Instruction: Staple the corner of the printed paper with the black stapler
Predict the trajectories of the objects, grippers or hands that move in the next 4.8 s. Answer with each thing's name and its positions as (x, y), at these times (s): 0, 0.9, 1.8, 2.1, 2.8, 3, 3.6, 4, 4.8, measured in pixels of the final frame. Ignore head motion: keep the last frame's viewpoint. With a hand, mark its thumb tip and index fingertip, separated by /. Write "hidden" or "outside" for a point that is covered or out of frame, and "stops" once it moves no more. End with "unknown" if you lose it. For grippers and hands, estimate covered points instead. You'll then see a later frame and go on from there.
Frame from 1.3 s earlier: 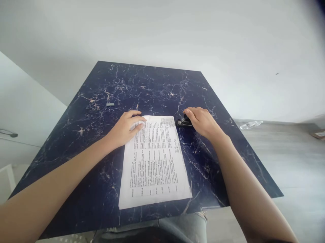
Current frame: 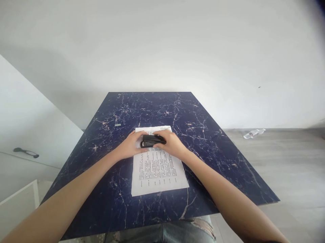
black stapler: (153, 140) (154, 141) (155, 142) (155, 138) (155, 133) (166, 126) (153, 142) stops
strip of staples: hidden hidden hidden hidden hidden (124, 128) (148, 146) (149, 151) (190, 120)
left hand: (149, 150)/(151, 136) (117, 119)/(133, 120) (120, 121)/(133, 122) (118, 123)/(131, 121) (137, 132)/(141, 128) (127, 127)/(130, 123) (146, 150)/(148, 147) (149, 155)/(147, 155) (117, 125)/(120, 121)
right hand: (156, 143)/(155, 135) (164, 136)/(160, 137) (159, 146)/(159, 139) (163, 139)/(160, 136) (168, 138)/(161, 135) (170, 131)/(171, 126) (157, 146)/(157, 136) (158, 149)/(149, 150) (190, 123)/(192, 124)

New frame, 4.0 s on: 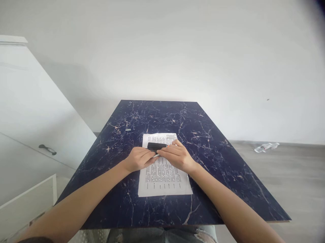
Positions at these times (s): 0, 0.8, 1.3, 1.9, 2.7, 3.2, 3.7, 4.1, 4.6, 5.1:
black stapler: (157, 146) (157, 146) (157, 146) (157, 146) (157, 146) (157, 146) (157, 146) (160, 149) (160, 149) (183, 151)
printed paper sheets: (164, 165) (164, 165) (164, 165) (164, 165) (164, 165) (164, 165) (164, 165) (164, 165) (164, 165) (188, 167)
strip of staples: (128, 130) hidden hidden (143, 149) hidden hidden hidden hidden hidden hidden
strip of staples: (157, 155) (195, 129) (199, 131) (192, 133) hidden hidden hidden (198, 133) stops
left hand: (155, 160)/(154, 159) (128, 130)/(131, 127) (128, 132)/(129, 132) (145, 151)/(144, 148) (144, 152)/(145, 151) (145, 153)/(146, 151) (137, 151)/(144, 147) (145, 149)/(148, 147) (147, 147)/(148, 143) (142, 138)/(142, 138)
right hand: (164, 154)/(157, 154) (195, 132)/(196, 132) (200, 129)/(203, 129) (196, 133)/(194, 132) (193, 135)/(192, 133) (193, 134)/(191, 134) (185, 133)/(185, 133) (164, 154)/(159, 142) (163, 154)/(159, 141) (187, 158)/(184, 149)

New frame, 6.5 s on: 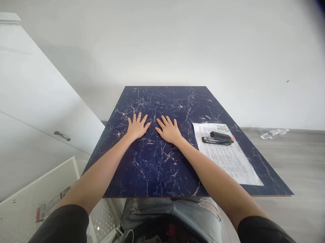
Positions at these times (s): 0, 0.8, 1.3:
right hand: (156, 128)/(158, 119) (150, 143)/(155, 131) (162, 207)/(163, 210)

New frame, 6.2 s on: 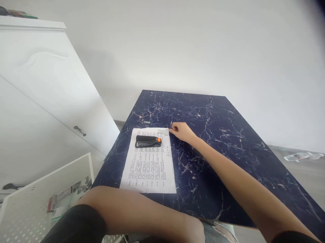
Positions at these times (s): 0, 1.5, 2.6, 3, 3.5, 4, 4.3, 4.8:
black stapler: (148, 141) (144, 141) (187, 141) (221, 137) (219, 141) (220, 141) (213, 140) (210, 140)
printed paper sheets: (149, 159) (149, 159) (188, 169) (187, 170) (189, 166) (188, 169) stops
left hand: outside outside outside (187, 137)/(185, 131) (184, 134)/(184, 134) stops
right hand: (169, 131)/(176, 132) (142, 146)/(144, 140) (188, 144)/(190, 141) (217, 140)/(223, 140) (216, 144)/(215, 142) (212, 140)/(211, 138) (211, 132)/(209, 139) (210, 133)/(205, 140)

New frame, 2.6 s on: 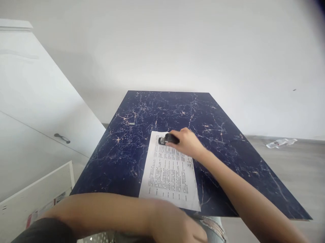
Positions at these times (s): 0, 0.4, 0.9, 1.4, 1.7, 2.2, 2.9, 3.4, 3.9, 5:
black stapler: (170, 140) (202, 133) (201, 137) (200, 136) (194, 136) (191, 136) stops
left hand: outside (170, 136)/(168, 130) (167, 133)/(167, 133) stops
right hand: (169, 143)/(171, 139) (198, 137)/(203, 136) (197, 140)/(197, 138) (192, 137)/(192, 134) (191, 129)/(191, 136) (189, 130)/(187, 137) (188, 130)/(187, 137) (188, 131)/(187, 137) (187, 131)/(187, 137) (190, 129)/(190, 136)

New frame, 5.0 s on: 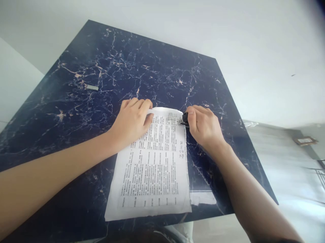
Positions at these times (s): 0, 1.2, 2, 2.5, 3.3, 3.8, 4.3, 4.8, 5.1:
black stapler: (187, 119) (207, 113) (217, 114) stops
printed paper sheets: (152, 163) (157, 168) (157, 164) stops
left hand: (151, 115)/(154, 109) (162, 135)/(173, 128) (161, 136)/(175, 129) (161, 135)/(175, 128) (161, 135)/(173, 129) (160, 134)/(158, 134) (161, 133)/(157, 135) (162, 134)/(159, 134) (163, 136)/(166, 116)
right hand: (192, 109)/(186, 120) (215, 101)/(205, 102) (190, 121)/(174, 122) (190, 121)/(175, 120) (190, 121)/(176, 118) (163, 138)/(158, 113) (173, 139)/(166, 116) (187, 131)/(177, 126) (191, 123)/(179, 119)

